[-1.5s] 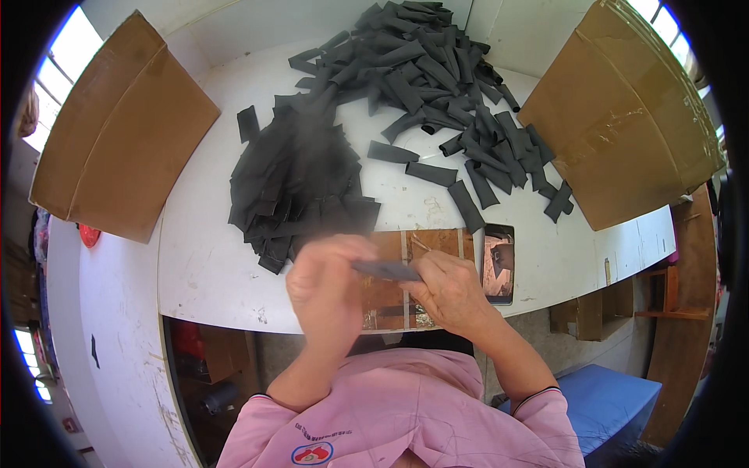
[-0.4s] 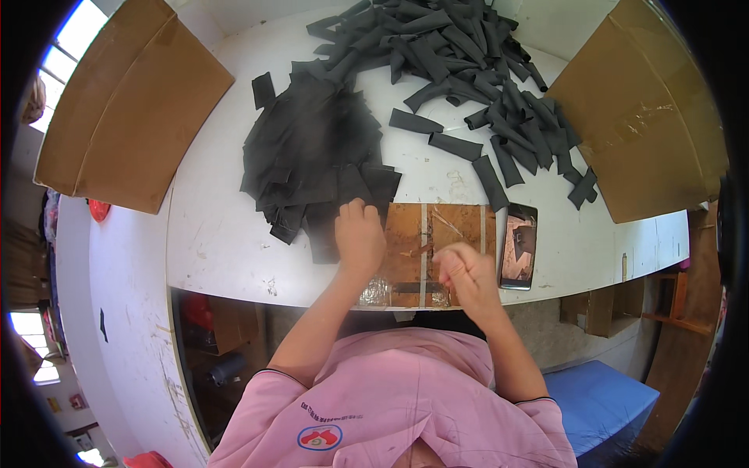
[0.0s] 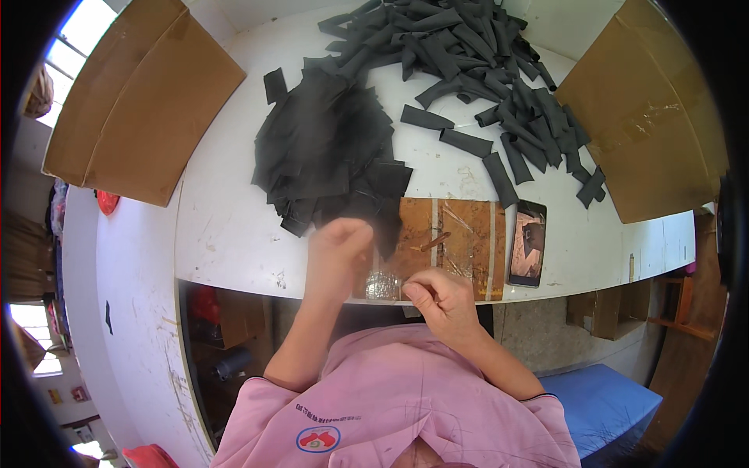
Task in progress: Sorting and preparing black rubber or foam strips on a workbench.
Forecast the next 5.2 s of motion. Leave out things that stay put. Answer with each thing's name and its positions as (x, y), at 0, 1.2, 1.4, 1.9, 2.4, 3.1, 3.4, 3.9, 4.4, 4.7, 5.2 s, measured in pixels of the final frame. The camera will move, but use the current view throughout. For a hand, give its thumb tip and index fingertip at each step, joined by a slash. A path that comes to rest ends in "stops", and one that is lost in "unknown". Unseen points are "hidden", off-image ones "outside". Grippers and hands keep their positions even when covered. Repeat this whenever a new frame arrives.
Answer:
black fabric sleeve strip: (384, 232) (406, 249) (406, 255) (415, 245) (425, 274) (443, 253) (434, 218) (427, 237) (426, 231) (440, 250) (428, 236)
left hand: (369, 230)/(369, 232) (396, 265)/(391, 268) (398, 262)/(387, 249) (404, 266)/(401, 249) (425, 303)/(431, 271) (409, 229)/(443, 203) (403, 209)/(427, 184) (399, 228)/(412, 208) (397, 223)/(409, 203) (426, 248)/(420, 222) (420, 238)/(420, 211)
right hand: (407, 292)/(411, 287) (414, 271)/(415, 266) (424, 262)/(423, 256) (428, 261)/(421, 265) (448, 278)/(444, 283) (460, 215)/(459, 239) (453, 195)/(445, 215) (434, 216)/(433, 232) (444, 211)/(436, 232) (439, 225)/(437, 241) (443, 215)/(444, 234)

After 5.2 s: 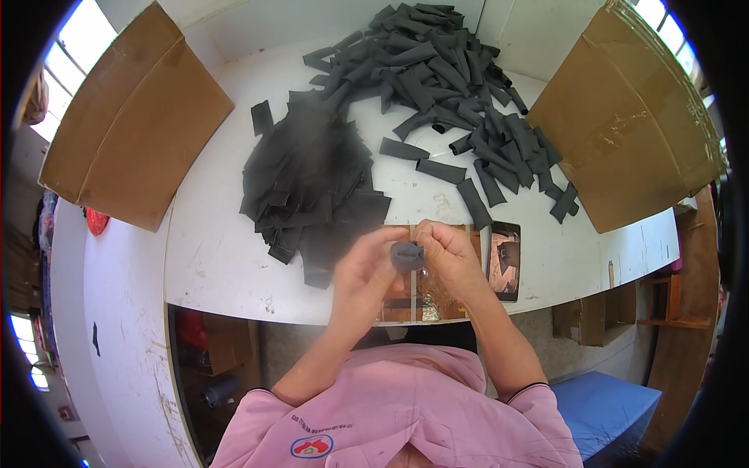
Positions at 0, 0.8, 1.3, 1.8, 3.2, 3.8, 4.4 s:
black fabric sleeve strip: (407, 256) (424, 252) (418, 256) (406, 263) (413, 264) stops
left hand: (400, 258)/(399, 234) (406, 248)/(405, 246) (401, 257)/(402, 251) (391, 266)/(394, 261) (399, 262)/(400, 254) (424, 263)/(422, 252) (404, 261)/(409, 243)
right hand: (420, 237)/(422, 255) (412, 271)/(429, 266) (406, 273)/(419, 267) (402, 277)/(416, 275) (406, 280)/(418, 277) (414, 277)/(417, 271) (412, 274)/(422, 264)

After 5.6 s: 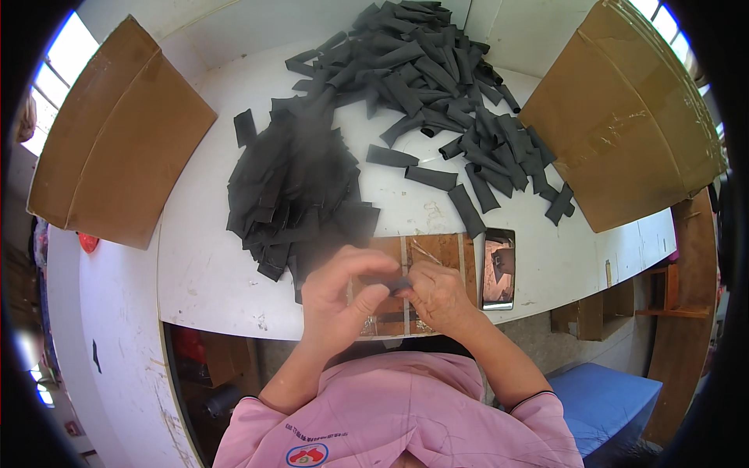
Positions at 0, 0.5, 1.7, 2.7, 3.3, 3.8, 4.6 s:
black fabric sleeve strip: (396, 284) (425, 262) hidden hidden hidden hidden hidden
black fabric sleeve strip: hidden hidden (397, 343) (402, 362) (402, 290) (388, 320) (400, 315)
left hand: (387, 287)/(385, 273) (354, 268)/(359, 266) (380, 343)/(383, 339) (391, 345)/(395, 340) (379, 314)/(377, 309) (378, 309)/(377, 293) (392, 320)/(387, 310)
right hand: (396, 296)/(413, 290) (413, 286)/(426, 286) (383, 360)/(383, 322) (404, 355)/(420, 356) (400, 317)/(406, 311) (399, 318)/(391, 320) (410, 319)/(416, 319)

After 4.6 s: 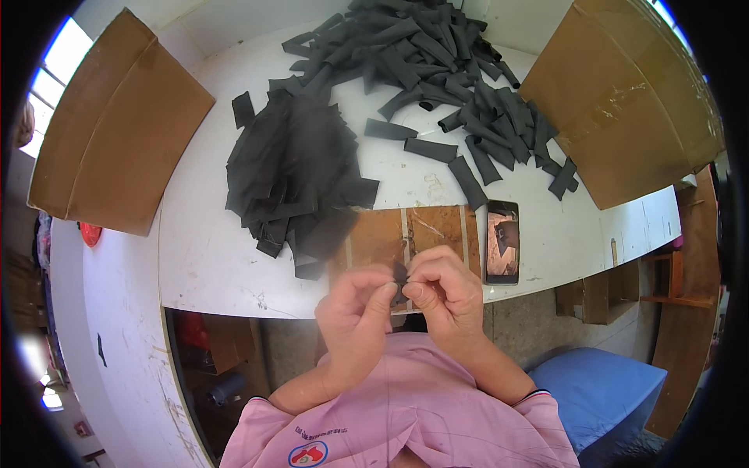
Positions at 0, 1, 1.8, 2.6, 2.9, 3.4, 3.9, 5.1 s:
black fabric sleeve strip: (399, 281) (400, 245) (421, 249) hidden hidden hidden hidden hidden
black fabric sleeve strip: hidden hidden hidden hidden (340, 219) (337, 239) (366, 266) (402, 269)
left hand: (391, 286)/(386, 276) (383, 248)/(381, 237) (421, 256)/(421, 237) (346, 240)/(341, 230) (343, 232)/(339, 226) (328, 228)/(327, 232) (329, 254)/(344, 238) (379, 285)/(370, 279)
right hand: (410, 285)/(416, 285) (403, 254)/(423, 234) (403, 265)/(401, 250) (443, 222)/(428, 239) (398, 280)/(393, 298) (383, 297)/(386, 311) (381, 273)/(379, 273) (385, 273)/(410, 277)

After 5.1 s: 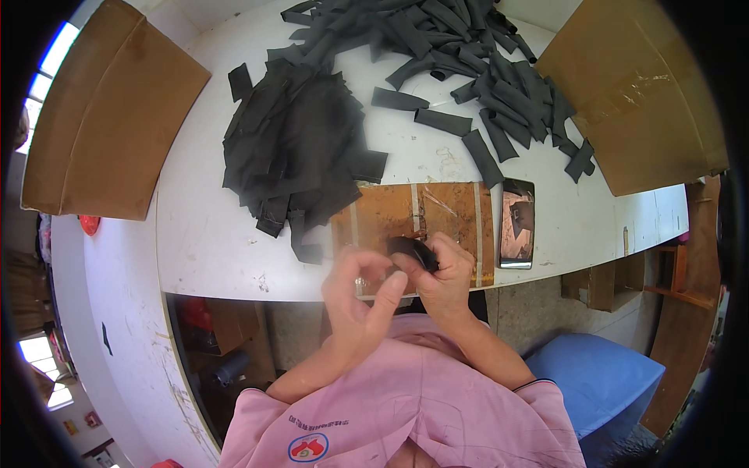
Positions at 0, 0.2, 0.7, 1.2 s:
black fabric sleeve strip: (412, 253) (407, 252) (379, 256) (380, 237)
left hand: (389, 272)/(379, 265) (407, 270)/(393, 265) (376, 278)/(372, 277) (372, 271)/(365, 253)
right hand: (394, 257)/(421, 261) (402, 265)/(419, 262) (384, 290)/(395, 263) (397, 261)/(396, 250)

